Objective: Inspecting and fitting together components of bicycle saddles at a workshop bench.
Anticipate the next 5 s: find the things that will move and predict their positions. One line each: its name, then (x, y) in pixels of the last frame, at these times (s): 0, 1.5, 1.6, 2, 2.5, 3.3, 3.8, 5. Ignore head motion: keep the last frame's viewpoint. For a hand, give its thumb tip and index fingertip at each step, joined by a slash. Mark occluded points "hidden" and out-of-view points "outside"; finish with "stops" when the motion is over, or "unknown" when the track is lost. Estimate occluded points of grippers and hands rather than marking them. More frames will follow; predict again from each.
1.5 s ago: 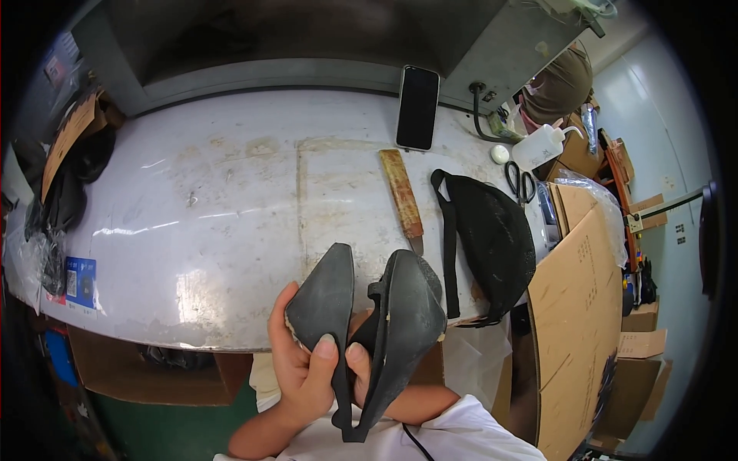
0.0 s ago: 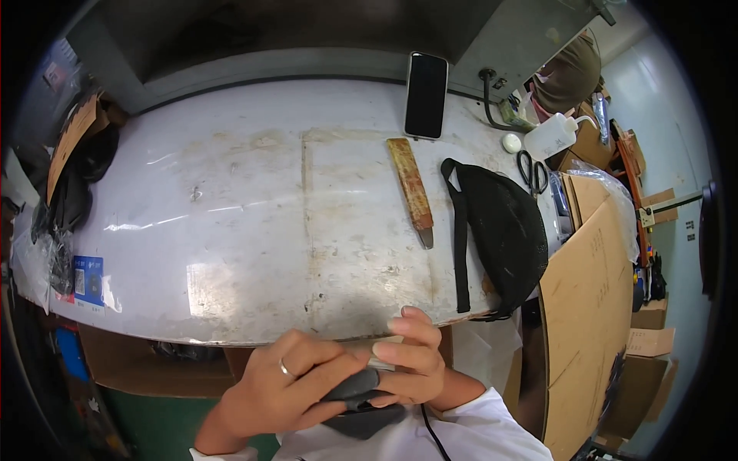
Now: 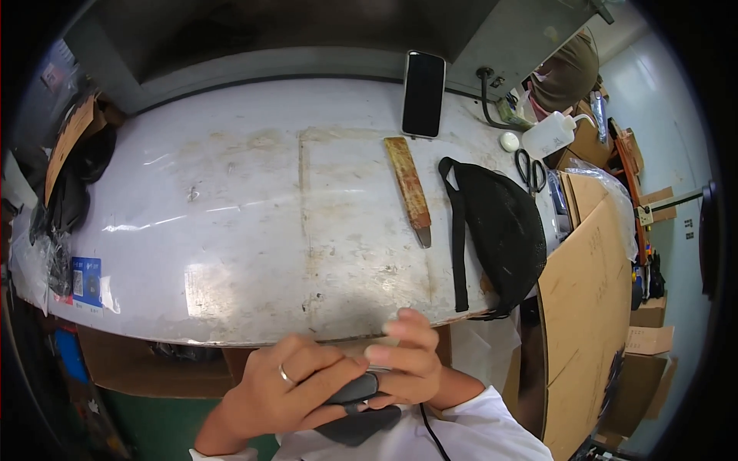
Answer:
black split saddle pad with cover: (357, 406) (341, 353) (373, 335) (365, 361) (372, 377) (369, 396) (369, 381) (373, 359)
left hand: (351, 399)/(361, 362) (259, 402)/(240, 377) (173, 424)/(214, 402) (301, 389)/(280, 332) (349, 396)/(356, 344) (351, 401)/(368, 365) (333, 395)/(343, 355) (330, 389)/(317, 338)
right hand: (360, 397)/(372, 375) (366, 352)/(369, 356) (383, 333)/(375, 350) (389, 339)/(361, 338) (401, 350)/(374, 358) (367, 374)/(365, 364) (366, 369)/(367, 351) (359, 409)/(310, 362)

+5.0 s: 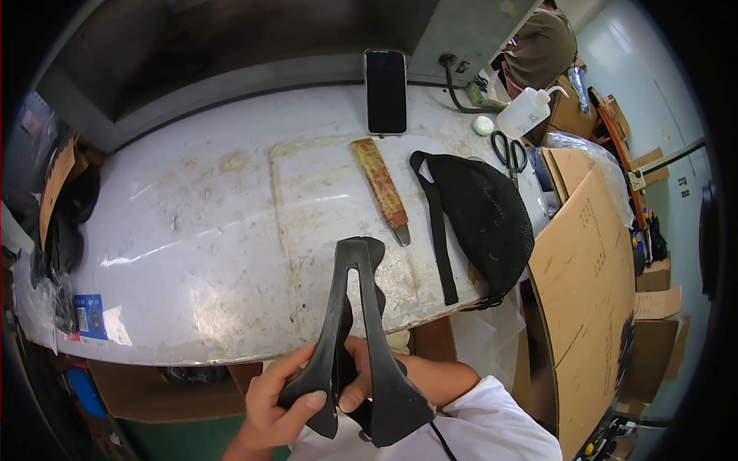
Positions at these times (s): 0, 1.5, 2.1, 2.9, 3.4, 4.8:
black split saddle pad with cover: (357, 363) (305, 324) (280, 320) (263, 312) (270, 309) (261, 379)
left hand: (321, 396)/(303, 348) (284, 366)/(242, 318) (263, 372)/(201, 323) (249, 348)/(199, 308) (270, 353)/(220, 307) (299, 346)/(296, 310)
right hand: (344, 413)/(298, 372) (336, 382)/(353, 412) (329, 392)/(355, 411) (355, 437)/(324, 373) (352, 446)/(298, 383) (301, 347)/(298, 345)

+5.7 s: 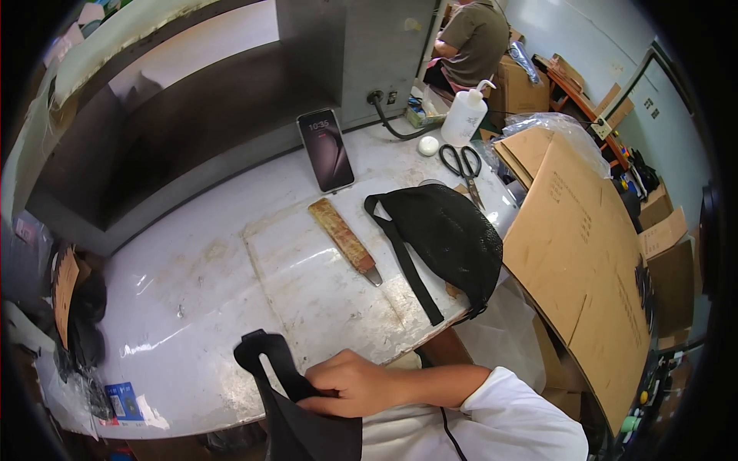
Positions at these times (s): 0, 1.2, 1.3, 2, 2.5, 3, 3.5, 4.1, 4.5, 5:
black split saddle pad with cover: (302, 421) (294, 425) (283, 434) (313, 441) (289, 433) (281, 401) (227, 402) (250, 391) (339, 419) (344, 427)
left hand: (317, 417)/(302, 366) (234, 419)/(267, 365) (229, 418)/(271, 373) (289, 414)/(279, 388) (287, 429)/(282, 398) (316, 441)/(320, 418) (280, 404)/(263, 385) (258, 404)/(264, 375) (272, 405)/(287, 395) (290, 395)/(303, 399)
right hand: (305, 404)/(329, 396) (288, 391)/(299, 388) (281, 391)/(296, 386) (288, 382)/(304, 383) (320, 423)/(335, 427) (327, 411)/(327, 417) (325, 401)/(318, 385) (320, 403)/(334, 376) (315, 378)/(312, 345) (310, 390)/(304, 357)

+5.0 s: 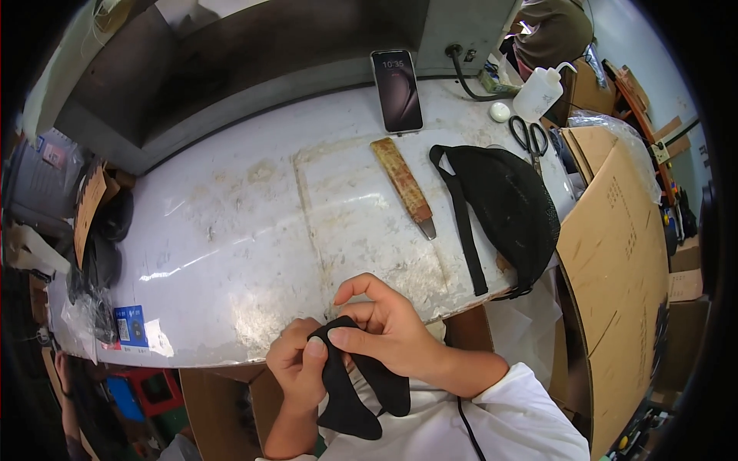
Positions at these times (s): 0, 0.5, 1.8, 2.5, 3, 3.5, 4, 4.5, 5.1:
black split saddle pad with cover: (357, 386) (367, 380) (278, 29) stops
black split saddle pad with cover: hidden hidden (206, 113) (313, 402) (328, 445) (325, 432) (331, 428) (322, 427) (325, 415)
left hand: (314, 342)/(325, 348) (322, 330)/(327, 334) (208, 125)/(207, 109) (326, 387)/(317, 366) (327, 442)/(311, 433) (296, 448)/(287, 434) (284, 438)/(280, 423) (277, 430)/(278, 416) (280, 425)/(281, 410)
right hand: (337, 341)/(338, 302) (338, 334)/(360, 343) (430, 297)/(424, 298) (333, 372)/(333, 341) (320, 407)/(334, 395) (291, 403)/(295, 396) (281, 391)/(296, 388) (291, 386)/(311, 383) (319, 380)/(320, 376)

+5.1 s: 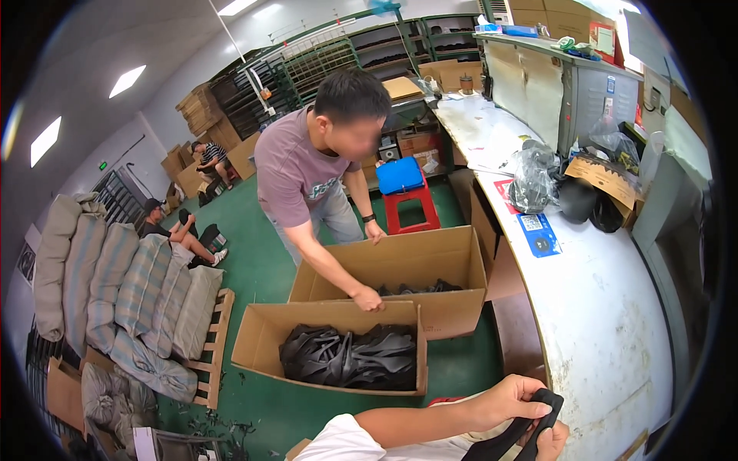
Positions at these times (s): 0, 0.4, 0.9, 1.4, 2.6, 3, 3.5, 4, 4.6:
black split saddle pad with cover: (513, 438) (507, 433) (506, 429) (508, 438) (510, 439) (533, 417) (543, 403) (525, 412) (525, 397)
left hand: (544, 413)/(548, 411) (544, 398)/(548, 397) (536, 391)/(540, 388) (555, 408)/(544, 413) (549, 431)/(537, 429) (554, 402)/(548, 407) (537, 415)/(534, 414) (532, 379)/(526, 386) (514, 439)/(499, 445)
right hand: (537, 431)/(530, 429) (513, 454)/(510, 450) outside (537, 423)/(546, 414) (548, 423)/(551, 417) (538, 432)/(547, 409) (540, 420)/(548, 396) (539, 419)/(539, 392) (550, 407)/(552, 385)

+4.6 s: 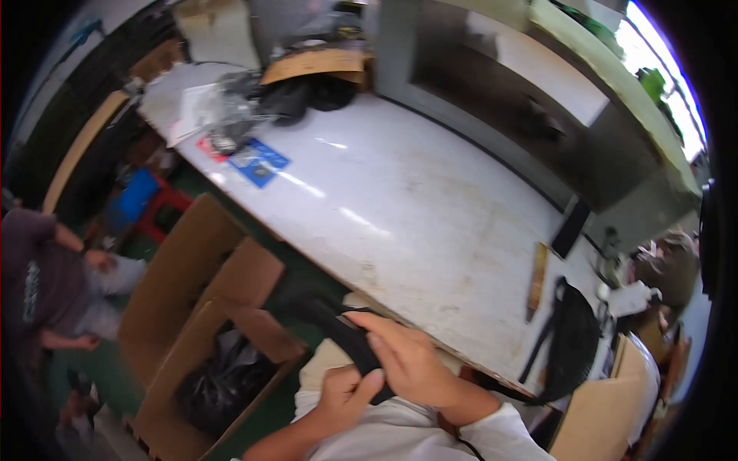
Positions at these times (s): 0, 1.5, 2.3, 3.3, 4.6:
black split saddle pad with cover: (346, 340) (329, 366) (332, 396) (347, 396) (352, 379)
left hand: (381, 378)/(375, 387) (347, 374)/(369, 354) (375, 403)/(367, 384) (400, 393)/(402, 371) (396, 362)/(392, 348)
right hand: (378, 337)/(358, 316) (393, 363)/(403, 342) (397, 367)/(407, 379) (415, 370)/(409, 385) (420, 344)/(406, 350)

